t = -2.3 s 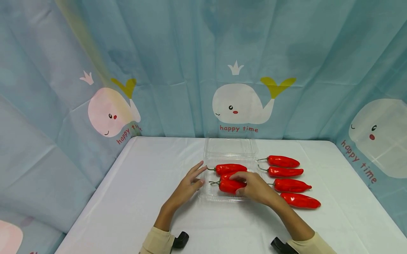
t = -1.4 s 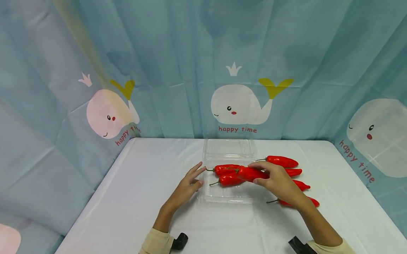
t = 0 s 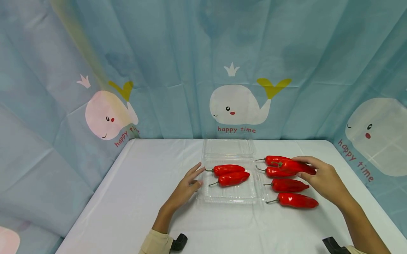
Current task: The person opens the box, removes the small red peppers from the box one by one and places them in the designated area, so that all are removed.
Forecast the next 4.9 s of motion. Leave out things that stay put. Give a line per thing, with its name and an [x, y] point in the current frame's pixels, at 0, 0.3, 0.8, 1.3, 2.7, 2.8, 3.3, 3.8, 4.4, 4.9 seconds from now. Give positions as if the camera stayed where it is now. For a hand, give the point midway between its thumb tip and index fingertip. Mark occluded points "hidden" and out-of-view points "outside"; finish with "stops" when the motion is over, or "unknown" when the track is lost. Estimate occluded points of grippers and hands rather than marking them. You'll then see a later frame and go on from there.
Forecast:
red pepper: [295, 167] [301, 166] [311, 164] [319, 165] [321, 176] stops
right hand: [294, 168] [300, 167] [310, 165] [320, 166] [322, 175] [321, 175] [322, 174] [321, 168] [312, 160] [302, 160]

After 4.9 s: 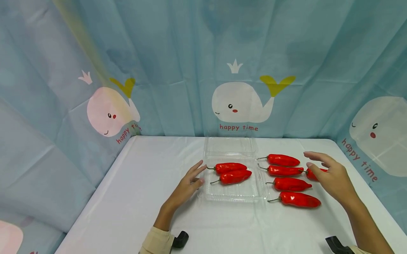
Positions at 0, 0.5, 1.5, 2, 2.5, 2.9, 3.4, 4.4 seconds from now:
right hand: [306, 159] [289, 161] [254, 164] [242, 169] [233, 171] [229, 173] [228, 177] [226, 183]

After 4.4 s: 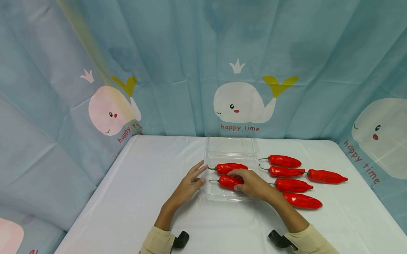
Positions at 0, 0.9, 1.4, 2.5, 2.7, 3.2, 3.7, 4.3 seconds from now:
red pepper: [233, 183] [237, 175] [248, 171] [288, 174] [297, 176] [314, 183] [325, 187] [332, 193]
right hand: [227, 184] [231, 177] [241, 172] [285, 176] [292, 178] [308, 185] [322, 190] [331, 193]

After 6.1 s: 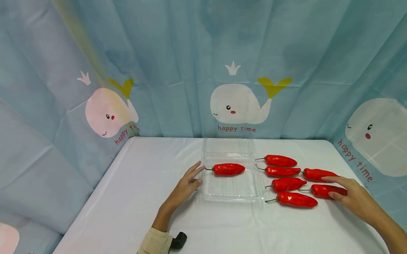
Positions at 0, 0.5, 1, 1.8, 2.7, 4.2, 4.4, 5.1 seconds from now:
right hand: [326, 189] [313, 179] [301, 170] [278, 164] [249, 164] [225, 167] [223, 168] [222, 173]

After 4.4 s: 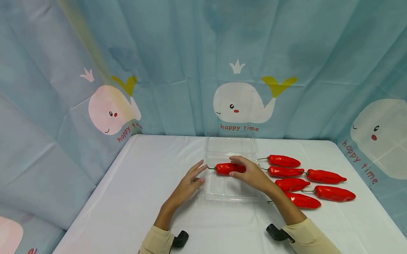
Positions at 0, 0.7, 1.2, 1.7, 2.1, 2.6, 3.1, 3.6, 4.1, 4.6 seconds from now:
red pepper: [231, 169] [230, 175] [230, 178] [230, 178] [232, 177] [234, 174] [240, 171] [254, 172] [272, 176] [290, 184]
right hand: [226, 168] [224, 172] [223, 176] [224, 178] [225, 177] [229, 174] [234, 171] [249, 172] [267, 176] [286, 184]

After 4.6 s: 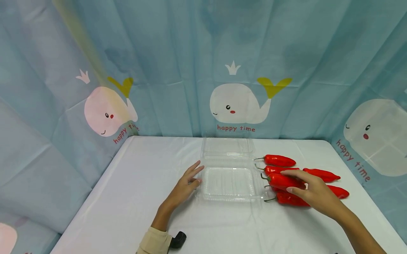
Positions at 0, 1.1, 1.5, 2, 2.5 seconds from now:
red pepper: [286, 183] [322, 201] [332, 206] [337, 210] [338, 210]
right hand: [282, 183] [319, 203] [328, 207] [335, 213] [335, 211]

